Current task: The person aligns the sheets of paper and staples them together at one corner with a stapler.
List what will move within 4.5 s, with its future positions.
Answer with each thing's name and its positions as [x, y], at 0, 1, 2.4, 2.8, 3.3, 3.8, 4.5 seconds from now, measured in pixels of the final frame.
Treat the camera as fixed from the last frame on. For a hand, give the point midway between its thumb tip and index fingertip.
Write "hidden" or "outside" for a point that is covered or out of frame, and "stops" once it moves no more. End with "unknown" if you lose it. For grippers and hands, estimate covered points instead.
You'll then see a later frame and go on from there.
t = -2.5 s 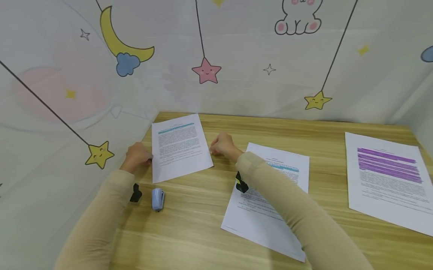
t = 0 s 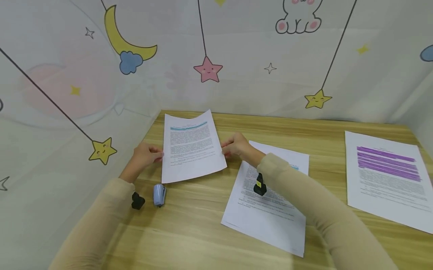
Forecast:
paper sheet with blue highlight: [192, 146] [211, 150] [250, 157] [259, 163] [266, 171] [269, 178] [270, 185]
left hand: [161, 154] [178, 154] [213, 155] [222, 160] [227, 165] [232, 172] [233, 176]
right hand: [218, 150] [239, 156] [279, 174] [288, 184] [294, 194] [296, 201] [299, 209]

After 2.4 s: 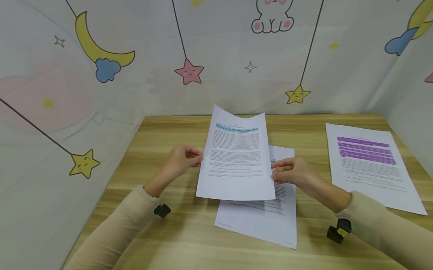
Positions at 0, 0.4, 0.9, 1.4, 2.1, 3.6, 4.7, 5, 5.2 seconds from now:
paper sheet with blue highlight: [237, 156] [246, 162] [252, 169] [256, 176] [258, 182] [259, 188] stops
left hand: [200, 158] [208, 161] [214, 166] [219, 172] [221, 176] [220, 183] [224, 179] [230, 177] [236, 176]
right hand: [266, 171] [274, 179] [281, 188] [284, 195] [287, 203] [287, 211] [298, 201] [303, 198] [308, 195]

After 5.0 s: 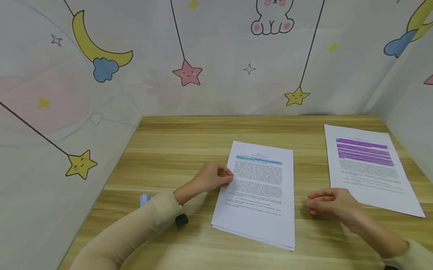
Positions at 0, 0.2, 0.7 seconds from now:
left hand: [229, 179] [235, 177] [254, 174]
right hand: [301, 199] [307, 197] [322, 188]

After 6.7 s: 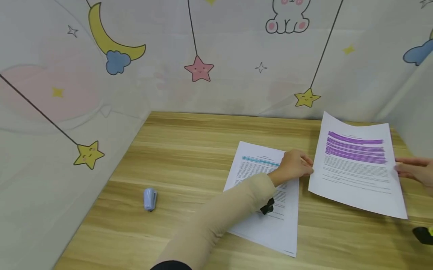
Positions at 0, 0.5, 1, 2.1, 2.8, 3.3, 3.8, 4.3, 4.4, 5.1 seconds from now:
paper sheet with purple highlight: [356, 164] [339, 162] [322, 160] [285, 168] [271, 180] [269, 185] [268, 189] [266, 191] stops
left hand: [307, 168] [290, 166] [273, 166] [237, 173] [226, 183] [223, 189] [222, 193] [222, 194] stops

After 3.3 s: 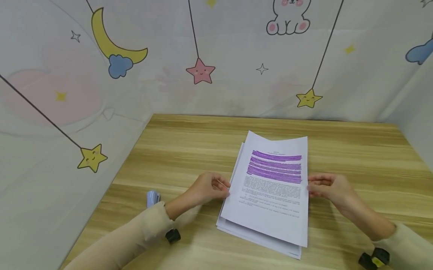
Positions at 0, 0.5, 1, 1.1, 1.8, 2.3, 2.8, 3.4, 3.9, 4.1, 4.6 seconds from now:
paper sheet with purple highlight: [271, 187] [270, 190] [269, 192] stops
left hand: [225, 190] [225, 194] [224, 196] [224, 197] [221, 197] [223, 183] [227, 173] [231, 171] stops

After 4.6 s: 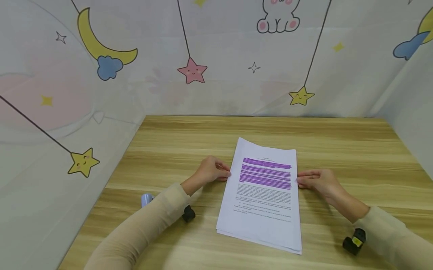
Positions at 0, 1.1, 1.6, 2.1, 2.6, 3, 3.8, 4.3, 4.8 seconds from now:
paper sheet with purple highlight: [263, 192] [264, 188] [267, 167] [273, 134] [275, 129] [273, 130] stops
left hand: [226, 173] [226, 169] [227, 153] [227, 132] [228, 131] [227, 133] [228, 127] stops
right hand: [292, 176] [292, 170] [297, 153] [306, 128] [310, 127] [309, 128] [309, 124] [311, 119] [311, 119]

